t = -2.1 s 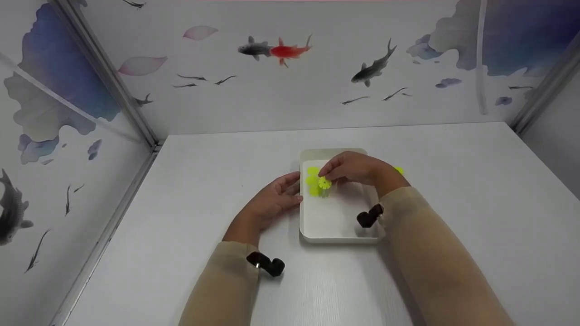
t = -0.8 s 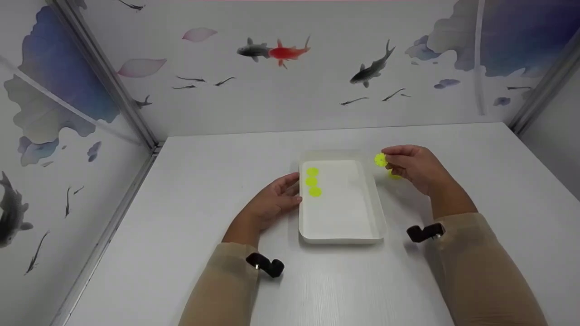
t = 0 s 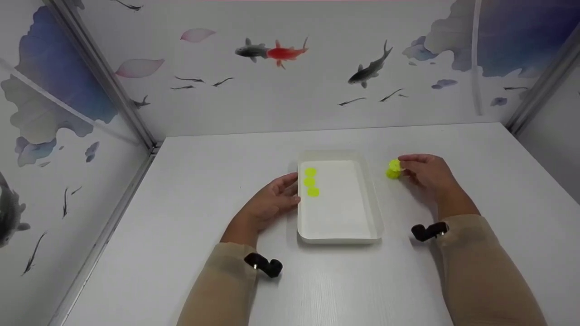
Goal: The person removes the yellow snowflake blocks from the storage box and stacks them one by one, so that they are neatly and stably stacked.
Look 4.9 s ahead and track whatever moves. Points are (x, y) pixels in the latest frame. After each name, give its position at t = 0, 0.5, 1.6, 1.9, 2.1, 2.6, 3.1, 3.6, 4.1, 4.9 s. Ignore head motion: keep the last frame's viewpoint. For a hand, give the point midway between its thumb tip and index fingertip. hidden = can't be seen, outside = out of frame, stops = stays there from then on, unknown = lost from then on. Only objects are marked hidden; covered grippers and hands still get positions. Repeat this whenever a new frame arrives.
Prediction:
right hand: (401, 162) (400, 165) (403, 168) (403, 168) (404, 165) (402, 156) (382, 152) (356, 150) (324, 145) (317, 162)

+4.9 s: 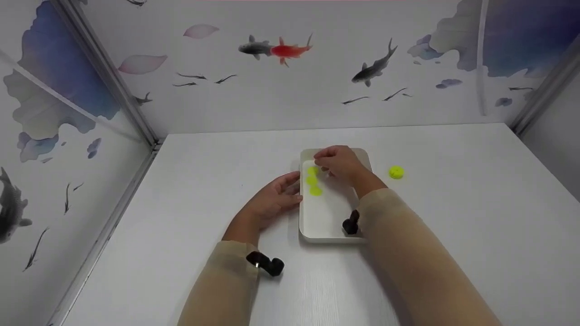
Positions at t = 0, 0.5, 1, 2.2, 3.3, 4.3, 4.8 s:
yellow snowflake block: (313, 170) (313, 170) (313, 171) (318, 168) (318, 152) (367, 145) (388, 152)
right hand: (320, 161) (320, 167) (320, 170) (322, 170) (325, 148) (372, 142) (393, 148)

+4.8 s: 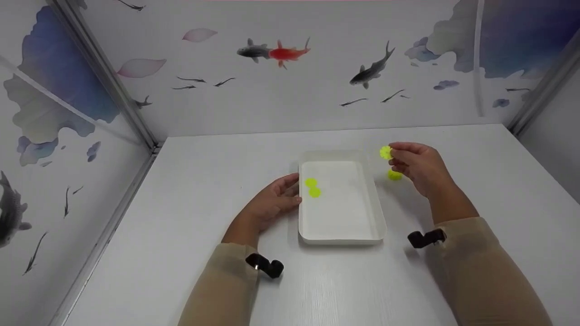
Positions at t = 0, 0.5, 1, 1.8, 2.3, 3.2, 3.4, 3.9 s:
yellow snowflake block: (386, 153) (397, 159) (397, 167) (395, 170) stops
right hand: (392, 149) (402, 156) (404, 165) (404, 168) (403, 168) (395, 157) (389, 158) (364, 157)

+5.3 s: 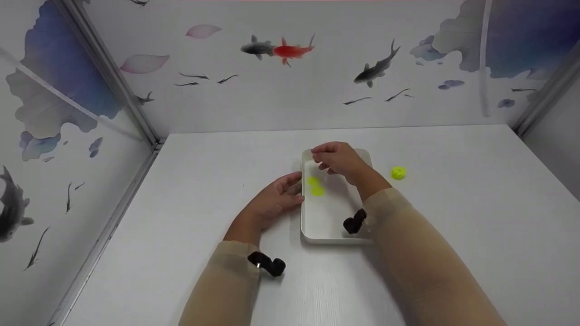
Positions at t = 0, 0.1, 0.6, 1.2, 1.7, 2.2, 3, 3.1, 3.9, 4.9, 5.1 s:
yellow snowflake block: (314, 181) (314, 181) (314, 181) (313, 182) (313, 181) (314, 179) (316, 177) (316, 177) (317, 166) (357, 146) (372, 146)
right hand: (316, 155) (317, 159) (316, 172) (320, 178) (319, 178) (320, 178) (320, 179) (321, 178) (322, 163) (364, 143) (378, 142)

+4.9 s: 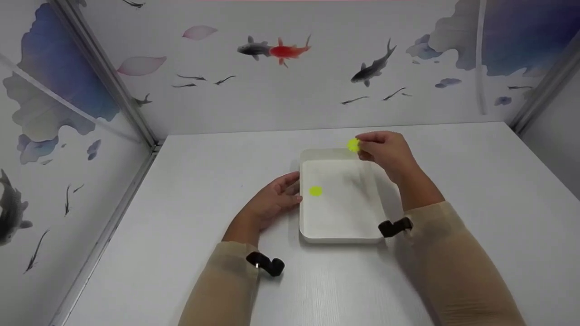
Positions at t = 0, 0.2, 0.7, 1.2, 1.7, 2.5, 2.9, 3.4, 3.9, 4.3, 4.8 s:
yellow snowflake block: (354, 145) (369, 145) (392, 150) (399, 160) (398, 166) (397, 169) stops
right hand: (362, 142) (375, 141) (398, 147) (406, 157) (405, 163) (405, 165) (405, 164) (405, 155) (386, 153) (368, 155) (349, 156)

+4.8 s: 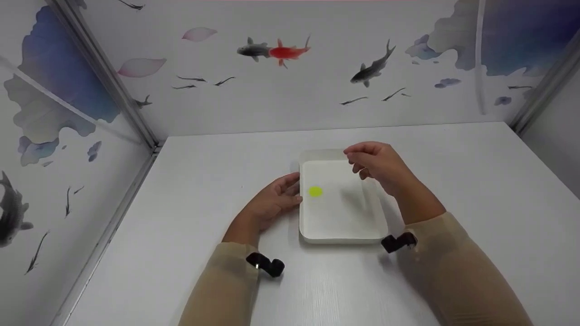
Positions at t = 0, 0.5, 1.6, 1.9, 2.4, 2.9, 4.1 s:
yellow snowflake block: (315, 192) (315, 192) (315, 192) (315, 192) (315, 192) (316, 190) (315, 178)
right hand: (349, 156) (325, 155) (316, 180) (318, 186) (321, 191) (323, 191) (319, 174)

